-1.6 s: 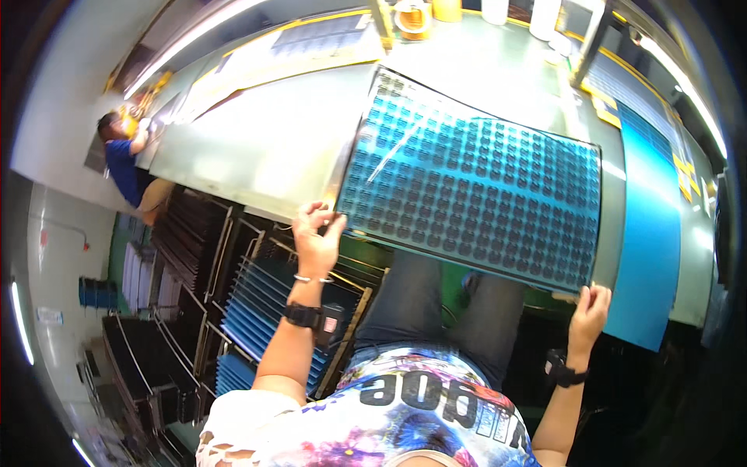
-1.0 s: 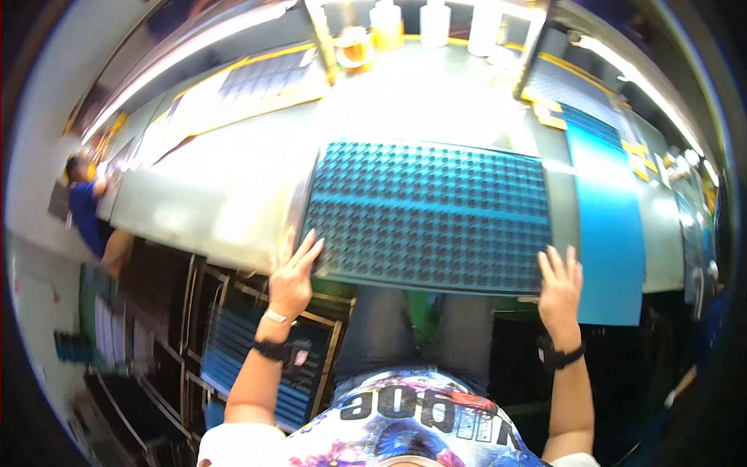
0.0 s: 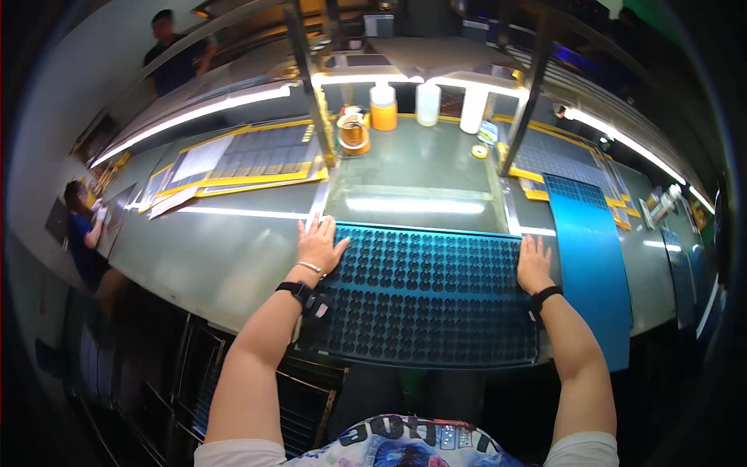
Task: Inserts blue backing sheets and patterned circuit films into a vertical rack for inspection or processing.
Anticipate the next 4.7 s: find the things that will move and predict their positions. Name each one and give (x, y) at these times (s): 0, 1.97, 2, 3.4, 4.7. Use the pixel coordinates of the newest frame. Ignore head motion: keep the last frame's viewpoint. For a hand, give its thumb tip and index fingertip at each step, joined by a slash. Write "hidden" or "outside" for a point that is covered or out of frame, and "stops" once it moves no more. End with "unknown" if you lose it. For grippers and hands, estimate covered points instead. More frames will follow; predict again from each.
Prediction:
blue backing sheet: (423, 294) (448, 283) (439, 292) stops
blue backing sheet: (593, 271) (611, 298) (619, 301) (576, 313) (588, 294)
patterned transparent circuit film: hidden hidden hidden (607, 315) (509, 278)
left hand: (345, 240)/(330, 219) (444, 313)/(453, 266) (466, 307)/(469, 267) (554, 299)/(568, 317) (423, 259)/(423, 249)
right hand: (524, 260)/(526, 239) (646, 350)/(646, 351) (650, 352)/(649, 353) (601, 366)/(597, 367) (581, 363)/(580, 361)

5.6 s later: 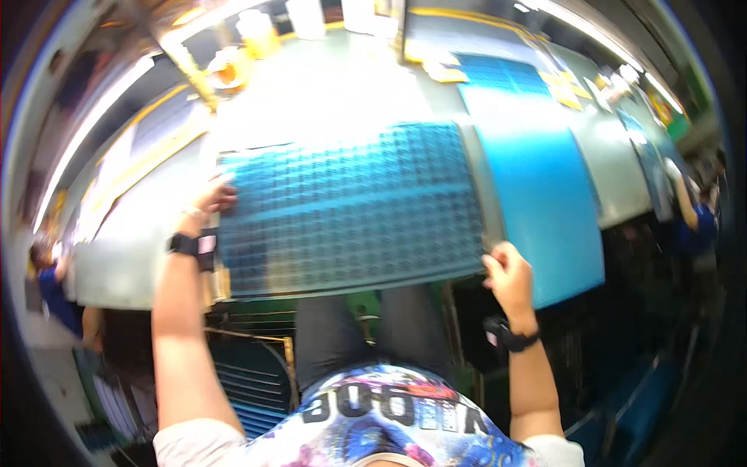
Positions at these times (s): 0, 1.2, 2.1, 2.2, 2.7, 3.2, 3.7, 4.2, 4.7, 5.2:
blue backing sheet: (348, 208) (348, 208) (348, 208) (348, 208) (342, 229) (332, 240) (429, 61) hidden hidden hidden
blue backing sheet: (539, 193) (539, 193) (539, 193) (539, 193) (539, 193) (539, 193) (539, 193) (539, 193) (539, 193) (523, 191)
patterned transparent circuit film: (350, 210) (342, 209) (348, 216) (349, 217) (339, 231) (329, 243) (429, 60) hidden hidden hidden
left hand: (219, 180)/(220, 181) (236, 174)/(236, 160) (246, 182)/(234, 164) (245, 183)/(232, 165) (252, 282)/(221, 254) (226, 297)/(236, 302) (147, 203)/(169, 180) (368, 257)/(371, 228) (361, 279)/(364, 241) (381, 293)/(387, 274)
right hand: (483, 257)/(490, 262) (489, 262)/(490, 241) (467, 169)/(463, 146) (477, 212)/(472, 184) (497, 294)/(489, 263) (483, 288)/(473, 274) (587, 309)/(593, 272) outside (593, 133)/(595, 138) (581, 266)/(578, 269)

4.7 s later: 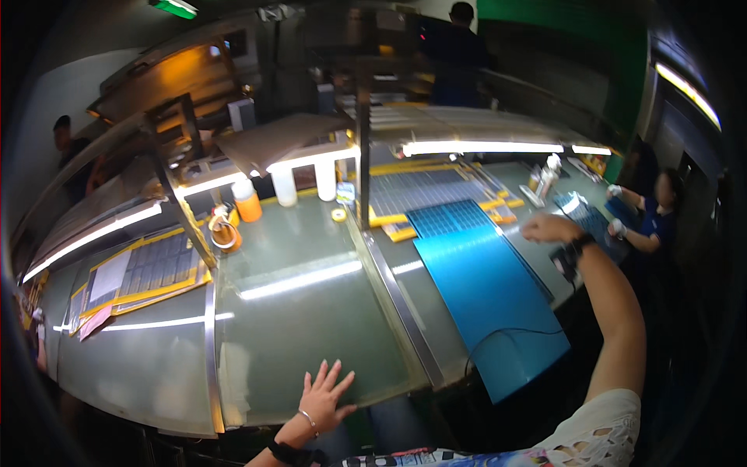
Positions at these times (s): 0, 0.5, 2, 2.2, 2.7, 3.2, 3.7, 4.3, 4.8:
blue backing sheet: (490, 304) (481, 305) (567, 444) (550, 442) (550, 434) (549, 429) (548, 433) (548, 431) (541, 434)
left hand: (354, 407)/(352, 377) (374, 413)/(376, 397) (277, 403)/(283, 405) (255, 390)/(266, 392) (259, 366)/(270, 370) (241, 368)/(251, 369) (215, 365)/(224, 366) (223, 375)/(228, 372) (211, 363)/(221, 363)
right hand: (524, 236)/(527, 238) (550, 341)/(550, 344) (544, 466)/outside (532, 464)/(533, 466) (530, 457)/(534, 458) (533, 454)/(537, 454) (534, 456)/(538, 457) (534, 455)/(538, 456) (539, 443)/(533, 450)

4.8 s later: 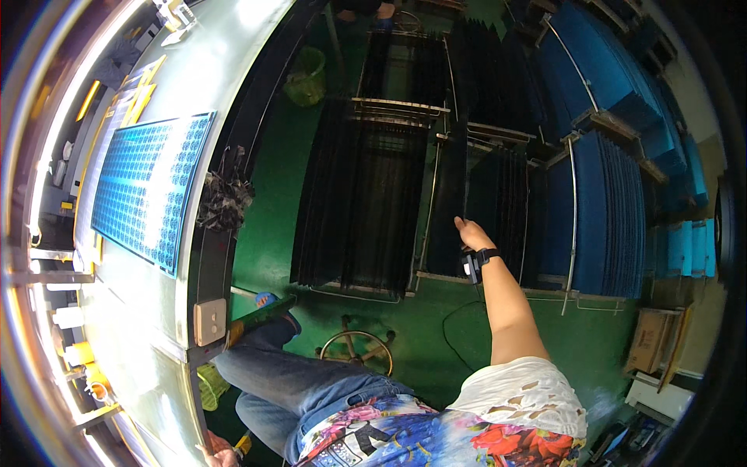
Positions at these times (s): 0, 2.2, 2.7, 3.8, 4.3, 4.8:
blue backing sheet: (453, 198) (441, 212) (430, 213) (433, 211) hidden hidden
blue backing sheet: hidden hidden hidden (485, 207) (555, 152) (266, 92)
left hand: (192, 443)/(196, 434) (182, 465)/(189, 456) outside/(183, 461) (194, 454)/(202, 441) (198, 436)/(209, 425) (188, 427)/(193, 412)
right hand: (453, 218)/(459, 226) (422, 245)/(423, 246) (408, 246)/(411, 247) (488, 236)/(492, 239) (569, 216)/(565, 222) (311, 247)/(311, 208)

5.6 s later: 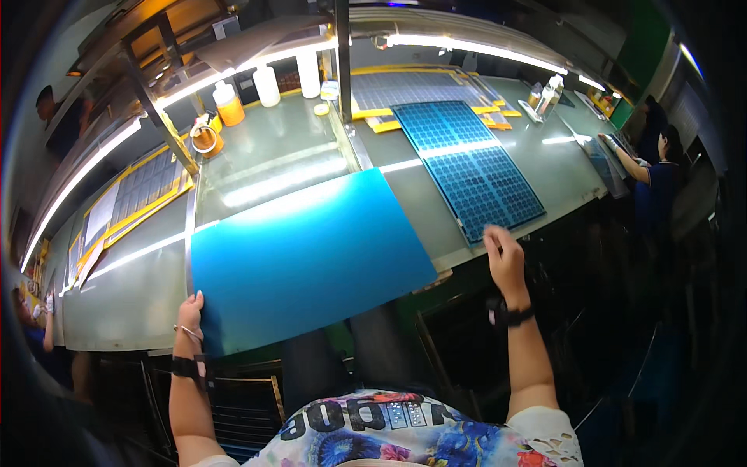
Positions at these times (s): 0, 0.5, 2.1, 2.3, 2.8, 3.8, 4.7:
patterned transparent circuit film: (469, 163) (469, 163) (464, 201) (458, 196) (441, 142) (360, 232) (307, 280)
blue backing sheet: (469, 163) (469, 163) hidden (458, 196) (479, 223) (468, 195) (468, 195)
left hand: (202, 289)/(210, 292) (190, 284)/(192, 293) unknown
right hand: (484, 244)/(485, 238) (457, 292)/(469, 260) (532, 232)/(537, 230) (529, 236)/(530, 236) (520, 102)/(514, 115) (509, 209)/(500, 204) (429, 304)/(424, 304)

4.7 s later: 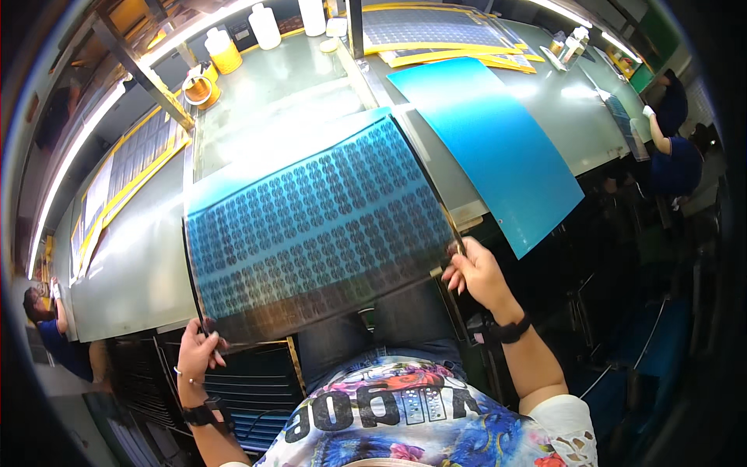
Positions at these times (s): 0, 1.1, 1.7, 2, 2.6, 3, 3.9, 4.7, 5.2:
blue backing sheet: (313, 210) (313, 210) (313, 210) (313, 210) (313, 210) (313, 210) (313, 210) (279, 222) (308, 193)
patterned transparent circuit film: (321, 231) (308, 212) (296, 213) (286, 214) (289, 220) (291, 223) (292, 223) (274, 224) hidden
left hand: (214, 332)/(210, 322) (202, 313)/(201, 311) (205, 308)/(203, 306) (217, 309)/(212, 315) (210, 311)/(221, 321) (206, 325)/(209, 336) unknown
right hand: (457, 256)/(452, 255) (445, 236)/(458, 236) (448, 230)/(460, 232) (457, 228)/(467, 229) (446, 234)/(439, 196) (388, 160)/(383, 130) (412, 229)/(405, 184) (443, 226)/(429, 212) (546, 221)/(535, 222)

